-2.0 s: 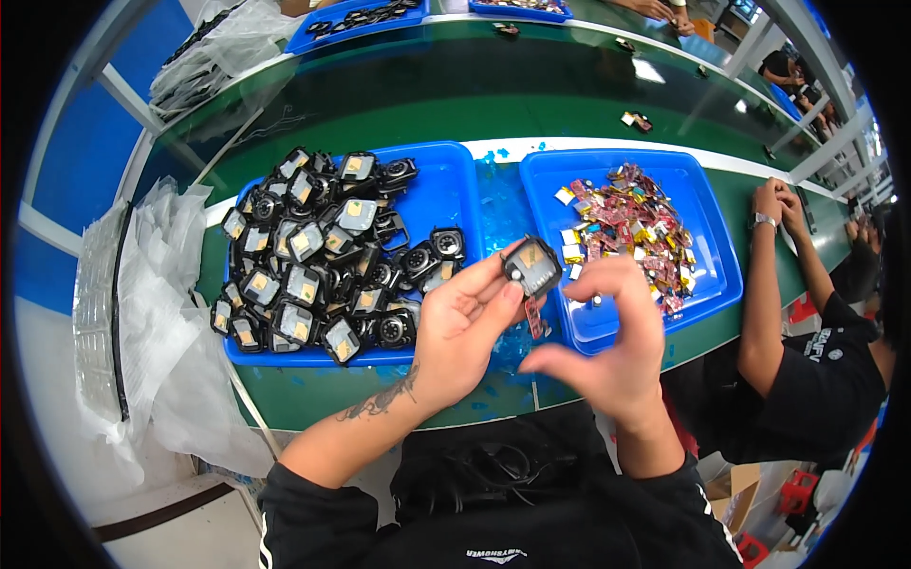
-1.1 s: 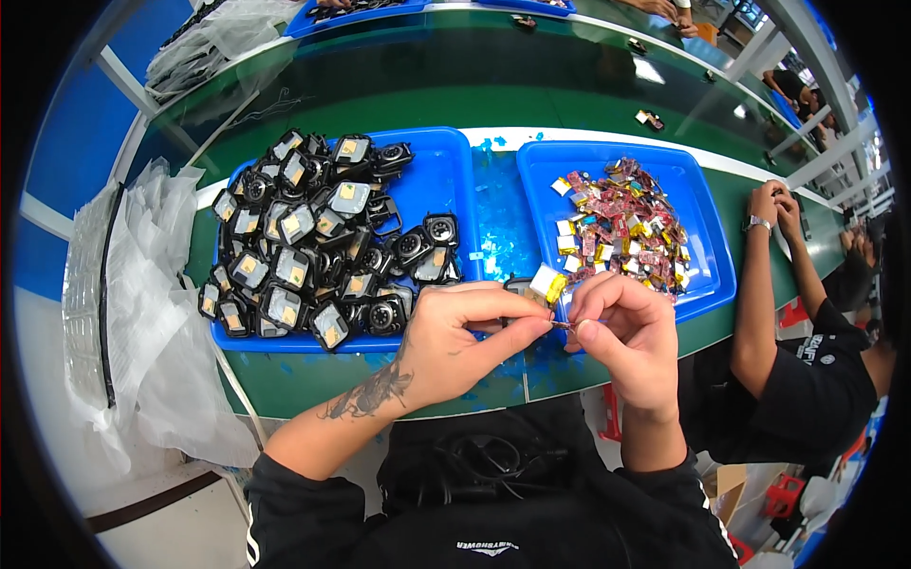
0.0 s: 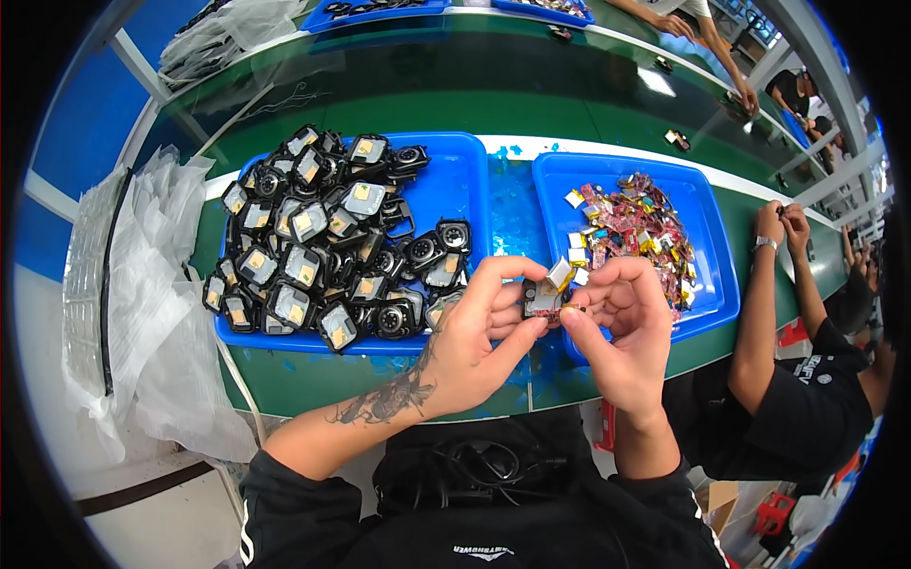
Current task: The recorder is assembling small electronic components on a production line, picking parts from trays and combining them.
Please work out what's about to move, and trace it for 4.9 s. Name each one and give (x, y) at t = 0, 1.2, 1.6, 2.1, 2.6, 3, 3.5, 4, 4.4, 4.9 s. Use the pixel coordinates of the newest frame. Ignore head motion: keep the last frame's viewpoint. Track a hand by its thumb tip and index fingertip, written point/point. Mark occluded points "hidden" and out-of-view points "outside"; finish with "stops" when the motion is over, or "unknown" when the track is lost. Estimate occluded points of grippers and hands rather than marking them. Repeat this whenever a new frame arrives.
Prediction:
black smartwatch case: (541, 297) (513, 98) (520, 92) (540, 77) stops
red circuit board with battery: (555, 294) (518, 100) (527, 96) (549, 88) stops
black smartwatch frame: hidden hidden hidden hidden (362, 150) (332, 147) (383, 170) (434, 211) (439, 225) (461, 253)
black smartwatch back cover: hidden hidden hidden hidden hidden hidden (423, 190) (441, 217) (446, 231) (466, 258)
right hand: (567, 311)/(594, 277) (514, 120)/(538, 97) (493, 111)/(502, 105) (426, 199)/(436, 184) (421, 191)/(437, 172) (429, 207)/(396, 186) (443, 205)/(441, 163) (456, 222)/(467, 192) (452, 241)/(476, 214) (477, 266)/(498, 216)

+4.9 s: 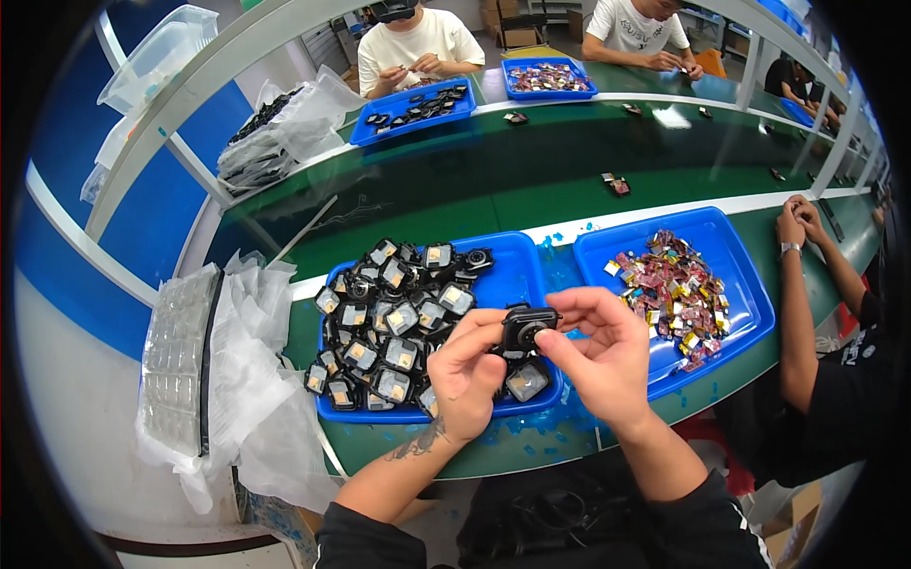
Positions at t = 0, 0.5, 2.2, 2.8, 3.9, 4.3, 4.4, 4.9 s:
black smartwatch frame: (527, 330) (530, 337) (548, 335) (574, 332) (562, 332) (574, 338) (552, 329) (587, 333)
black smartwatch back cover: (531, 333) (530, 340) (549, 334) (574, 332) (562, 332) (574, 338) (552, 329) (586, 334)
red circuit board with battery: hidden hidden (686, 353) (610, 368) (587, 372) (602, 365) (616, 344) (604, 355)
left hand: (498, 358)/(518, 322) (511, 323)/(526, 320) (555, 340)/(554, 319) (601, 374)/(600, 360) (583, 358)/(579, 362) (586, 352)/(585, 325) (558, 346)/(548, 312) (597, 343)/(590, 313)
right hand: (540, 337)/(549, 298) (536, 360)/(538, 316) (684, 389)/(685, 374) (604, 359)/(617, 350) (612, 341)/(607, 326) (628, 341)/(628, 334) (648, 327)/(650, 324) (612, 351)/(612, 341)

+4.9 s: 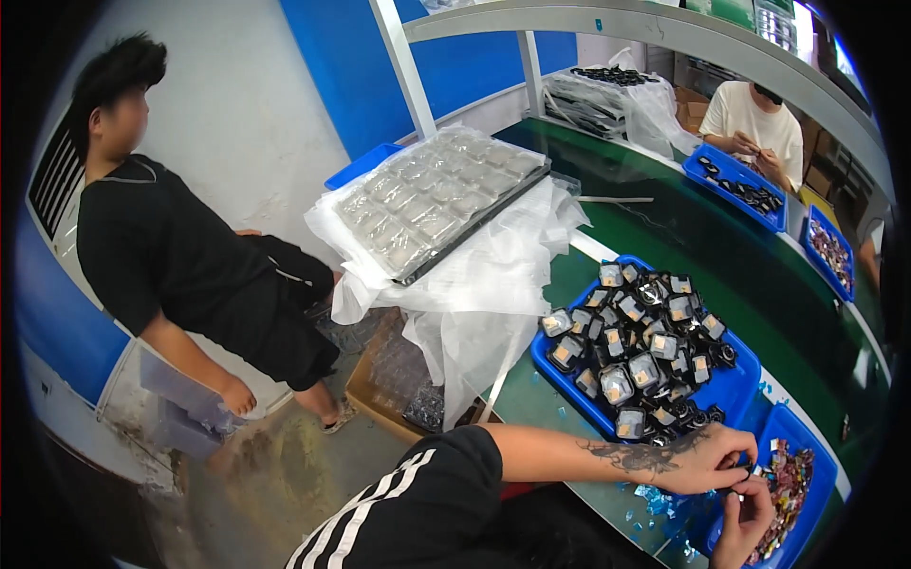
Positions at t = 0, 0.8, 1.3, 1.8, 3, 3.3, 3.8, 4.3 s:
black smartwatch frame: (736, 464) (758, 451) (756, 456) (755, 464) (741, 474) (736, 476) (745, 467) (747, 464)
black smartwatch back cover: (736, 464) (758, 451) (756, 456) (755, 464) (741, 474) (736, 476) (745, 467) (747, 464)
red circuit board with battery: (749, 483) (740, 482) (742, 481) (739, 482) (733, 496) (727, 499) (740, 487) (740, 482)
left hand: (735, 476)/(749, 452) (718, 468)/(742, 444) (715, 473)/(739, 447) (714, 470)/(735, 454) (705, 486)/(723, 478) (700, 493)/(709, 487) (714, 487)/(732, 474) (710, 485)/(739, 462)
right hand: (730, 491)/(736, 484) (735, 473)/(744, 471) (730, 477)/(740, 471) (729, 474)/(750, 484) (718, 514)/(732, 497) (730, 505)/(738, 501) (722, 498)/(741, 493) (726, 492)/(736, 507)

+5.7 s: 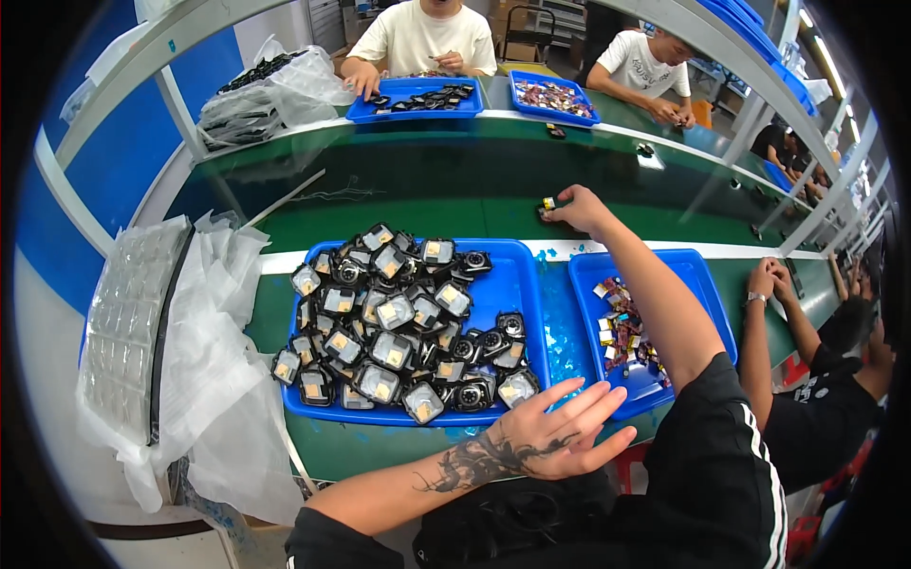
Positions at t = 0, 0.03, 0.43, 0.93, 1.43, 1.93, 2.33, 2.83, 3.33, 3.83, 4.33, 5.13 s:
black smartwatch frame: (549, 213) (549, 213) (602, 221) stops
black smartwatch back cover: (549, 213) (549, 213) (602, 221) stops
red circuit board with battery: (549, 206) (549, 206) (603, 216) stops
black smartwatch case: (453, 299) (453, 299) (461, 293) (563, 342) (543, 345) (563, 357) (558, 365) (556, 373) (532, 334) (553, 352) (565, 373) (586, 349)
red circuit board with battery: hidden hidden hidden hidden (674, 282) (590, 386) (585, 394) (583, 388) (574, 374) (576, 376) (596, 377) (581, 397)
left hand: (594, 420)/(629, 425) (593, 420)/(629, 426) (590, 431)/(621, 430) (530, 334)/(542, 333) (533, 340)/(531, 301) (585, 400)/(586, 377) (584, 395)/(581, 385) (577, 389)/(576, 380) (532, 331)/(540, 312) (579, 386)/(575, 364) (572, 389)/(591, 370) (571, 379)/(577, 323)
right hand: (545, 218)/(561, 201) (545, 217)/(561, 201) (459, 298)/(465, 285) (603, 330)/(602, 326) (679, 285)/(682, 281) (611, 386)/(612, 377) (597, 376)/(600, 368) (593, 380)/(594, 375) (597, 346)/(592, 337) (593, 376)/(596, 367) (617, 360)/(612, 349) (582, 368)/(586, 359)

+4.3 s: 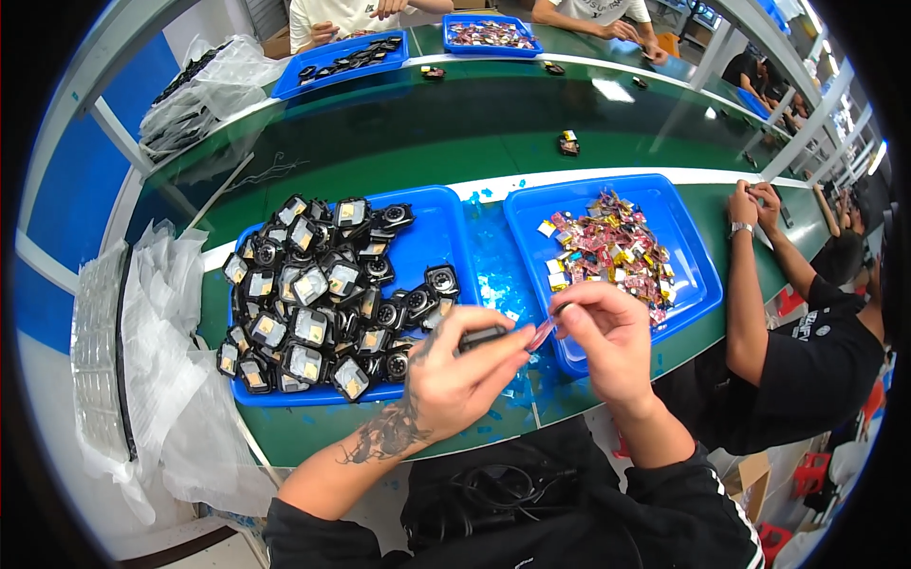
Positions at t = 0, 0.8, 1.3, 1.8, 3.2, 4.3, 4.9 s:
black smartwatch case: (483, 339) (512, 306) (515, 312) (523, 331) (517, 343) (519, 326) (474, 149)
red circuit board with battery: (542, 334) (525, 358) (528, 359) (529, 376) (541, 353) (524, 328) (469, 142)
left hand: (512, 351)/(528, 328) (508, 340)/(508, 274) (505, 343)/(512, 279) (510, 360)/(524, 297) (509, 355)/(526, 339) (521, 351)/(512, 292) (531, 373)/(545, 364)
right hand: (564, 312)/(556, 300) (519, 327)/(520, 316) (527, 327)/(528, 323) (510, 342)/(555, 313) (553, 346)/(554, 332) (530, 334)/(543, 297) (472, 158)/(484, 135)

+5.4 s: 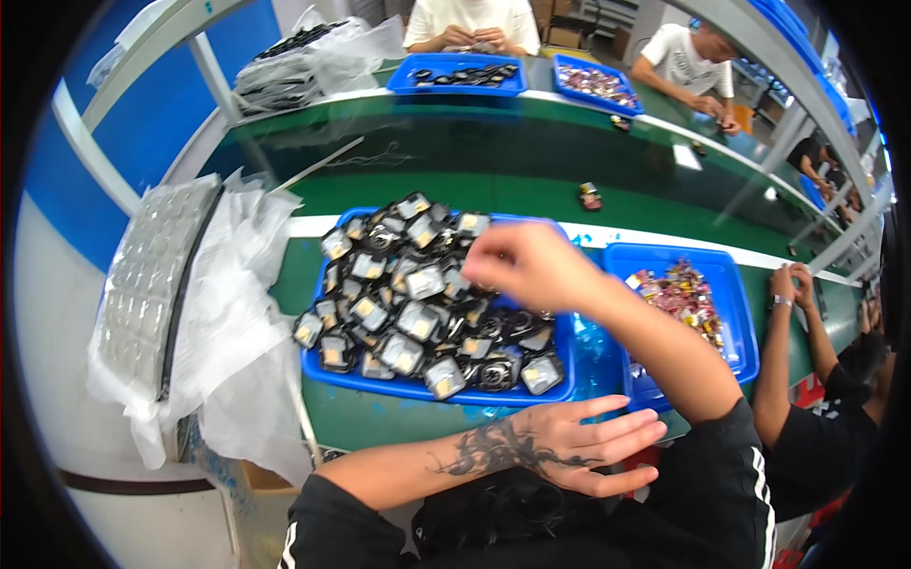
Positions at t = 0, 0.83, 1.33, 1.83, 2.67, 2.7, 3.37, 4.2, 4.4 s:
black smartwatch case: (457, 283) (544, 347) (558, 335) (585, 332) (583, 338) (580, 335) (584, 329) (603, 336) (597, 336)
red circuit board with battery: hidden hidden (654, 294) (652, 354) (611, 356) (608, 348) (624, 382) (613, 374) (603, 374)
left hand: (622, 455)/(651, 468) (575, 342)/(584, 314) (580, 340)/(578, 303) (613, 382)/(622, 351) (604, 368)/(604, 365) (604, 361)/(604, 362) (584, 340)/(594, 297) (597, 366)/(603, 319) (592, 362)/(600, 317)
right hand: (470, 275)/(479, 272) (617, 318)/(614, 300) (667, 304)/(665, 295) (664, 359)/(662, 342) (631, 361)/(637, 353) (637, 358)/(642, 349) (642, 368)/(647, 353) (616, 352)/(618, 344) (610, 353)/(614, 346)

